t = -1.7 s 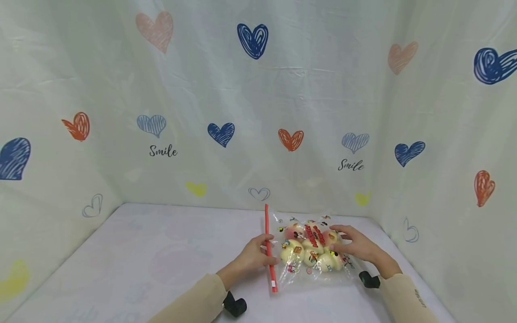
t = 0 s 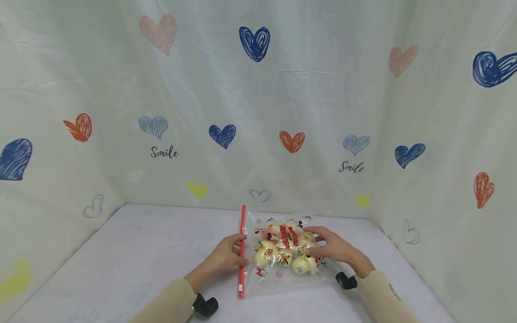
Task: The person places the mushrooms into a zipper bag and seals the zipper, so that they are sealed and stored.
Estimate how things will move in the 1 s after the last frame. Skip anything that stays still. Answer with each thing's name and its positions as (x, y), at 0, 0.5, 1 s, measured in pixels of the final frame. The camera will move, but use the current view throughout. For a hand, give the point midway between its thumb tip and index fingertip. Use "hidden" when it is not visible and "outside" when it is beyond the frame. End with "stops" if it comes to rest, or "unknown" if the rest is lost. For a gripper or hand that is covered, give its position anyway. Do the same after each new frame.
clear zipper bag of mushrooms with red seal: (282, 251) (272, 250) (265, 250)
left hand: (245, 253) (235, 252) (229, 252)
right hand: (304, 242) (295, 243) (288, 242)

